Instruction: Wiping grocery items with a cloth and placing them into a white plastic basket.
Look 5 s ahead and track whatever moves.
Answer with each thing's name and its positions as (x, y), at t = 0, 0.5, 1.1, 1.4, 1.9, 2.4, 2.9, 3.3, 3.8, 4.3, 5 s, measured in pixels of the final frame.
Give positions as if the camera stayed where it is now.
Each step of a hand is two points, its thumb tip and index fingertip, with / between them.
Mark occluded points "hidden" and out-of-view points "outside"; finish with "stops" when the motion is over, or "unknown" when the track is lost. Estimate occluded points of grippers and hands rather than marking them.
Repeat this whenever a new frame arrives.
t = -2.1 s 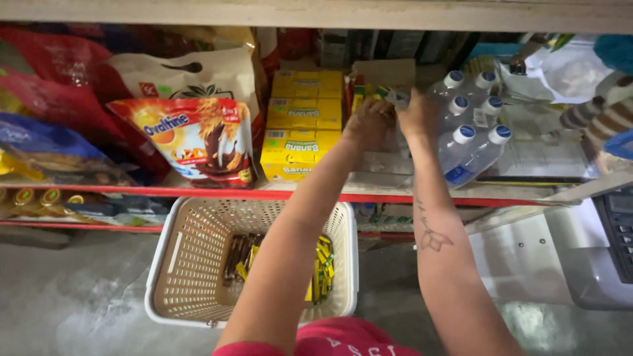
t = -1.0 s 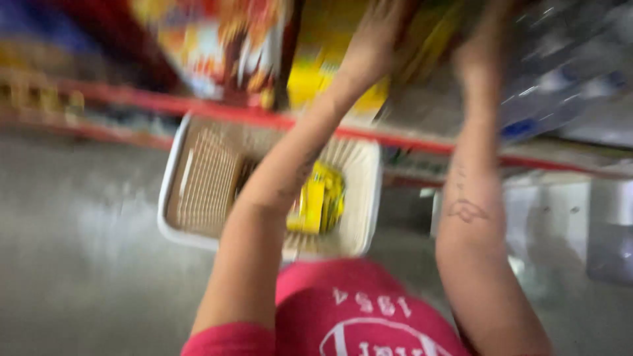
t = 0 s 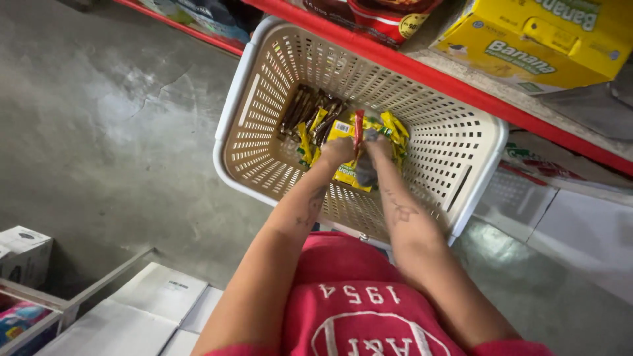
grey cloth: (366, 165) (376, 154) (449, 172) (472, 177) (484, 194) (457, 227) (503, 192) (564, 212) (554, 211) (531, 190) (588, 201)
yellow stick sachet with green tip: hidden hidden (414, 172) (440, 204) (492, 185) (439, 196) (467, 187) (480, 179) (505, 171) (484, 177) (524, 201)
left hand: (355, 153)/(349, 148) (362, 161)/(365, 153) (384, 205)/(394, 216) (433, 247)/(421, 244) (449, 234)/(424, 244) (455, 194)/(464, 192) (442, 197)/(437, 190) (456, 203)/(453, 205) (485, 202)/(471, 177) (486, 203)/(477, 202) (487, 221)/(481, 203)
right hand: (360, 142)/(366, 144) (372, 151)/(366, 146) (462, 149)/(452, 139) (450, 176)/(458, 164) (467, 190)/(468, 171) (430, 235)/(438, 203) (505, 169)/(515, 163) outside/(598, 163) outside/(586, 148) (559, 160)/(527, 167) (584, 169)/(601, 171)

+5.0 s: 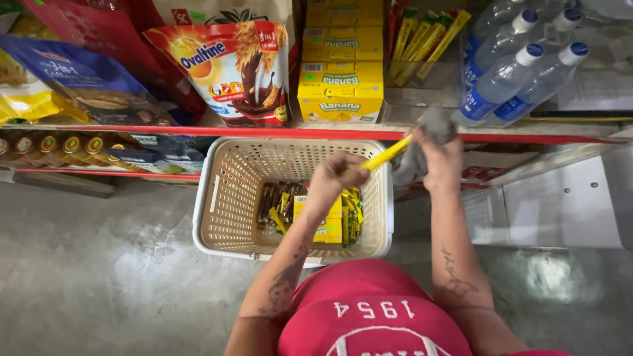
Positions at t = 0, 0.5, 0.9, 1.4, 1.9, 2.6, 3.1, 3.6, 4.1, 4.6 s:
grey cloth: (425, 140) (412, 149) (397, 150) (463, 79) (445, 40) (436, 42) (436, 44) (432, 43) (458, 12) (337, 217)
yellow stick sachet with green tip: (388, 153) (390, 143) (400, 128) (446, 65) (424, 47) hidden hidden hidden hidden hidden
bunch of yellow and red stick sachets: (423, 44) (423, 44) (423, 44) (423, 44) (417, 41) (415, 38) (423, 24) (416, 21) (411, 47) (411, 47)
left hand: (368, 170)/(365, 164) (379, 178)/(377, 170) (381, 168)/(381, 160) (420, 89)/(423, 72) (418, 31)/(422, 27) (414, 54)/(398, 1) (413, 49)/(408, 3) (415, 34)/outside (431, 31)/outside (309, 198)/(306, 201)
right hand: (404, 122)/(423, 123) (390, 137)/(407, 133) (381, 132)/(396, 123) (427, 74)/(460, 55) (443, 26)/(450, 17) (406, 43)/(430, 19) (420, 46)/(441, 0) (414, 36)/(429, 4) (444, 38)/outside (324, 206)/(323, 197)

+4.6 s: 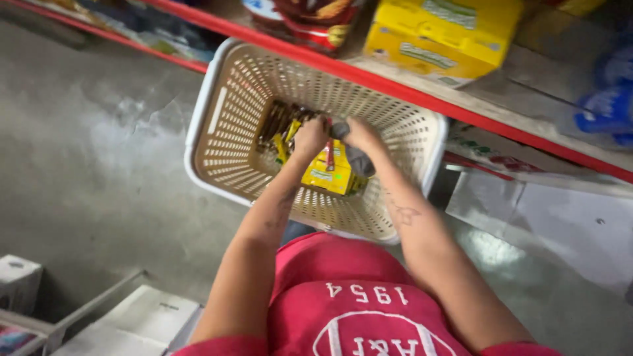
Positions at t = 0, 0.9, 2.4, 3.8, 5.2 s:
grey cloth: (355, 152) (346, 131) (465, 120) (404, 139) (402, 132)
red stick sachet: (329, 150) hidden (432, 149) (397, 169) (424, 103)
left hand: (332, 124)/(326, 126) (345, 111)/(347, 127) (399, 159)/(395, 154) (417, 108)/(403, 99) (397, 111)/(405, 85)
right hand: (345, 136)/(345, 124) (341, 112)/(346, 111) (466, 100)/(473, 91) (420, 97)/(416, 84) (388, 113)/(395, 100)

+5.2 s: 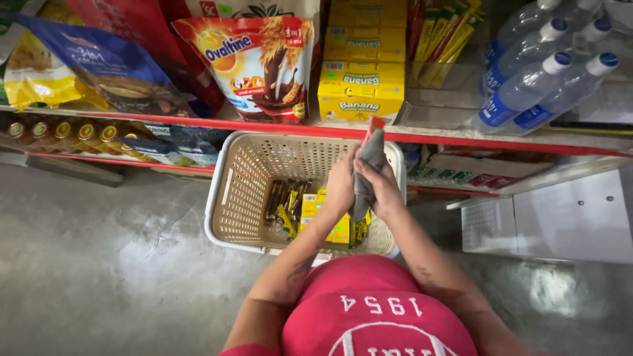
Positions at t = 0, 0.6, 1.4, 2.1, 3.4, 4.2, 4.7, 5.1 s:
grey cloth: (368, 170) (370, 159) (383, 154) (362, 173) (351, 154) (390, 156) (345, 149) (367, 126)
red stick sachet: (370, 143) (363, 139) (348, 132) (334, 125) (349, 129) (328, 142) (347, 124) (353, 126)
left hand: (363, 160)/(365, 143) (364, 157)/(366, 148) (367, 167)/(369, 157) (361, 137)/(334, 120) (310, 121)/(359, 107) (338, 127)/(340, 103) (309, 113)/(358, 103) (344, 116)/(354, 98)
right hand: (351, 157)/(358, 152) (358, 160)/(356, 144) (363, 138)/(374, 140) (354, 166)/(362, 150) (347, 153)/(359, 126) (386, 133)/(389, 120) (351, 147)/(358, 118) (359, 126)/(374, 103)

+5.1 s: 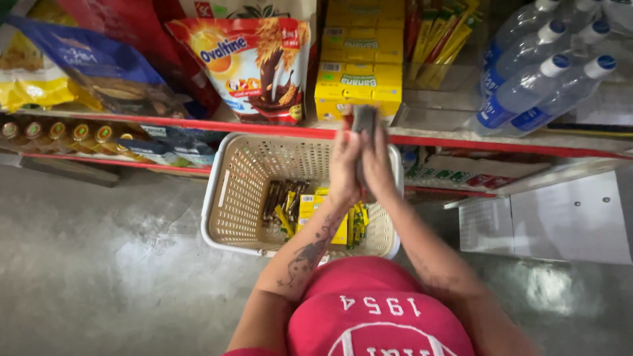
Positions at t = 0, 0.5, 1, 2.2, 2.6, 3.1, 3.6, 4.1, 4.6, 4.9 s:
grey cloth: (363, 133) (411, 165) (529, 7) (359, 211) (352, 202) (342, 213) (346, 213) (337, 198) (365, 188) (370, 206)
red stick sachet: (349, 133) (360, 124) (466, 39) hidden hidden hidden hidden (437, 64) stops
yellow stick sachet with green tip: hidden hidden hidden hidden (322, 191) (337, 191) (332, 194) (332, 180) (322, 190) (358, 182)
left hand: (341, 124)/(350, 106) (351, 108)/(338, 98) (443, 51)/(436, 35) (338, 198)/(334, 191) (339, 194)/(338, 197) (330, 230)/(335, 201) (331, 195)/(329, 204) (329, 205)/(325, 191) (336, 225)/(334, 227) (358, 216)/(350, 202)
right hand: (355, 134)/(370, 111) (412, 139)/(415, 128) (507, 9)/outside (353, 202)/(359, 184) (344, 196)/(348, 188) (328, 212)/(338, 198) (331, 202)/(337, 197) (317, 192)/(336, 168) (371, 167)/(347, 165) (344, 180)/(351, 176)

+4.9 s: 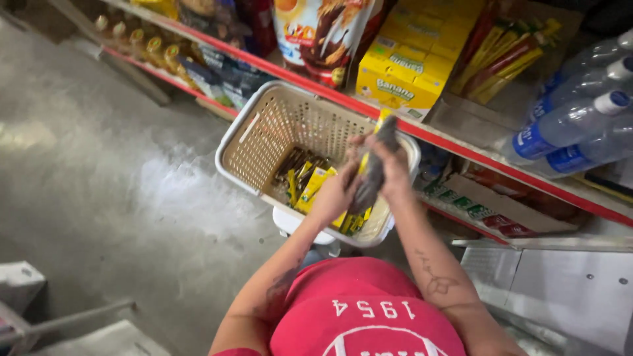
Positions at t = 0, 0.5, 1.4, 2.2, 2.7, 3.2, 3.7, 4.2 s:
grey cloth: (376, 166) (361, 129) (355, 159) (392, 141) (390, 133) (398, 141) (426, 142) (412, 131)
yellow stick sachet with green tip: (374, 141) (352, 133) (328, 109) (394, 125) (393, 108) (377, 105) (404, 104) (434, 104)
left hand: (361, 177)/(359, 163) (343, 158)/(345, 150) (320, 80)/(325, 86) (390, 131)/(388, 135) (387, 122)/(389, 117) (384, 104)/(381, 107) (406, 121)/(412, 89) (405, 135)/(401, 132)
right hand: (360, 128)/(368, 132) (348, 96)/(359, 93) (336, 153)/(348, 138) (387, 111)/(388, 121) (375, 129)/(405, 94) (381, 145)/(397, 126) (418, 146)/(431, 125) (408, 98)/(419, 103)

